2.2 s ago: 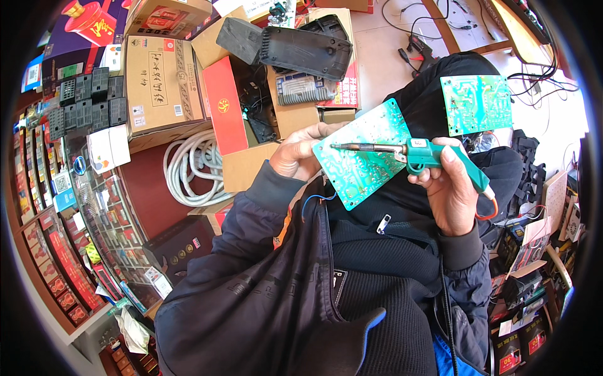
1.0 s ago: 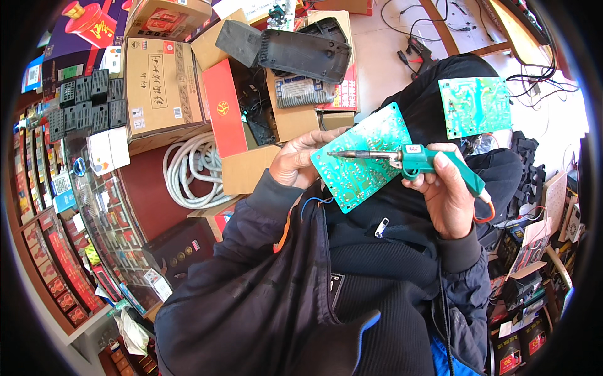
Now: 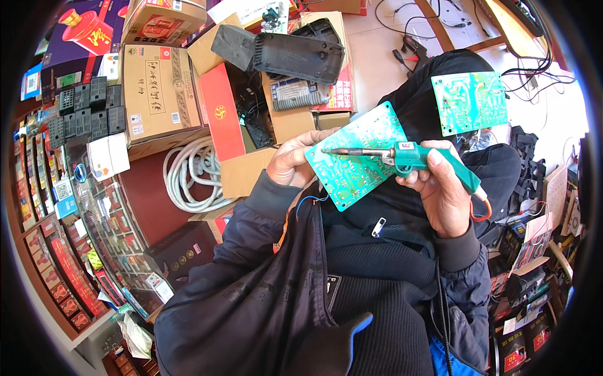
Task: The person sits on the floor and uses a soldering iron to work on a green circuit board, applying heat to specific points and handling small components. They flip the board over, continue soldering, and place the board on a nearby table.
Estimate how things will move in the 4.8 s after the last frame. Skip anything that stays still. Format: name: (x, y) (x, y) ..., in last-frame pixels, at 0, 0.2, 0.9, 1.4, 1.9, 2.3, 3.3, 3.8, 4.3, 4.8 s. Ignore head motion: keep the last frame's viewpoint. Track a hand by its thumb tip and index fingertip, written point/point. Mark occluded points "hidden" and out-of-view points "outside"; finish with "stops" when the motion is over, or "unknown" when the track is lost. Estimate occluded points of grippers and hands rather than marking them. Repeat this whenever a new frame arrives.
green circuit board with blue wire: (357, 157) (357, 157) (356, 157) (358, 153) (364, 152) (297, 89) hidden hidden hidden (246, 21)
green soldering iron: (409, 156) (408, 157) (411, 156) (425, 155) (449, 154) (479, 153) (577, 144) hidden hidden hidden
left hand: (307, 152)/(336, 134) (307, 152)/(337, 135) (309, 151)/(333, 135) (314, 146)/(320, 144) (310, 138)/(333, 141) (248, 100)/(275, 88) (213, 69)/(213, 65) (326, 190)/(328, 197) (324, 187)/(323, 187) (443, 137)/(440, 54)
right hand: (436, 153)/(425, 145) (435, 154)/(424, 146) (438, 153)/(427, 146) (452, 156)/(440, 144) (479, 160)/(467, 144) (505, 163)/(494, 142) unknown

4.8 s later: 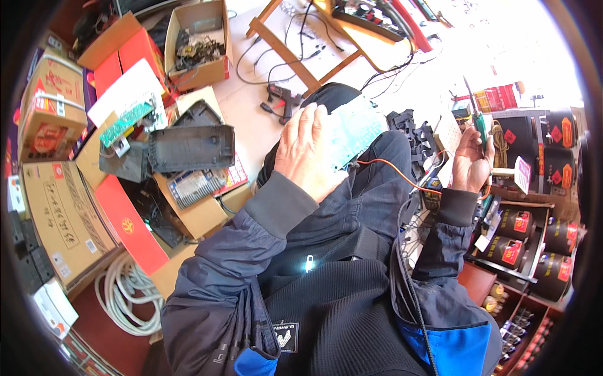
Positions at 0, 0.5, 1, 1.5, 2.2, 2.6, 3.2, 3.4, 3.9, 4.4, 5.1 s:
green circuit board: (351, 132) (364, 126) (391, 49) (389, 44) stops
green soldering iron: (480, 124) (475, 152) (467, 166) (464, 159) (467, 113) (503, 87) (503, 77) (508, 83) (515, 117) (503, 114) (510, 40)
small cylindrical capacitor: hidden hidden hidden hidden hidden hidden (295, 248) (295, 248) hidden hidden outside
left hand: (341, 169)/(319, 105) (345, 157)/(335, 105) (363, 67)/(363, 21) (358, 63)/(362, 14) (306, 136)/(303, 122) (292, 298)/(290, 296) (295, 292)/(297, 294) (302, 260)/(300, 257) (309, 240)/(304, 235) (256, 248)/(254, 247) outside
right hand: (491, 139)/(483, 133) (483, 166)/(480, 161) (474, 179)/(471, 172) (471, 172)/(467, 163) (477, 131)/(473, 120) (511, 101)/(509, 99) (508, 88)/(508, 86) (514, 93)/(516, 91) (525, 128)/(523, 126) (511, 125)/(506, 121) (519, 44)/(512, 39)

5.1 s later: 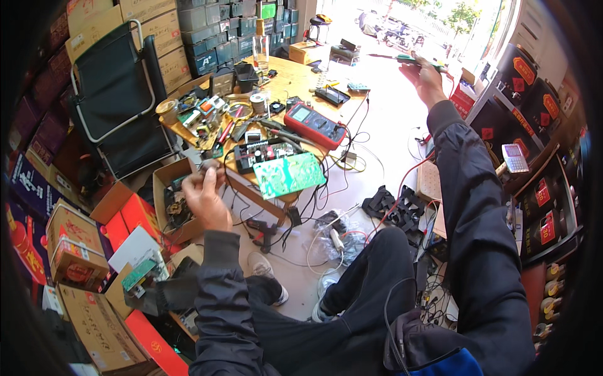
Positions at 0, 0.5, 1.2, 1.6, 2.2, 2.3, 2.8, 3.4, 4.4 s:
green soldering iron: (407, 60) (360, 48) (346, 48) (337, 54) (326, 59) stops
small cylindrical capacitor: (209, 166) (188, 151) (192, 141) (196, 139) (199, 142) (200, 143) (206, 145) (325, 177) (341, 203)
left hand: (209, 169)/(202, 175) (189, 161)/(186, 161) (180, 155)/(189, 149) (184, 152)/(194, 151) (186, 152)/(195, 148) (187, 153)/(196, 149) (192, 153)/(202, 146) (314, 195)/(331, 186) (345, 207)/(355, 211)
right hand: (417, 55)/(409, 57) (363, 37)/(362, 49) (341, 37)/(347, 47) (332, 41)/(340, 52) (328, 54)/(332, 57) (329, 63)/(335, 63) (355, 157)/(357, 147) (383, 131)/(373, 138) (296, 145)/(302, 138)

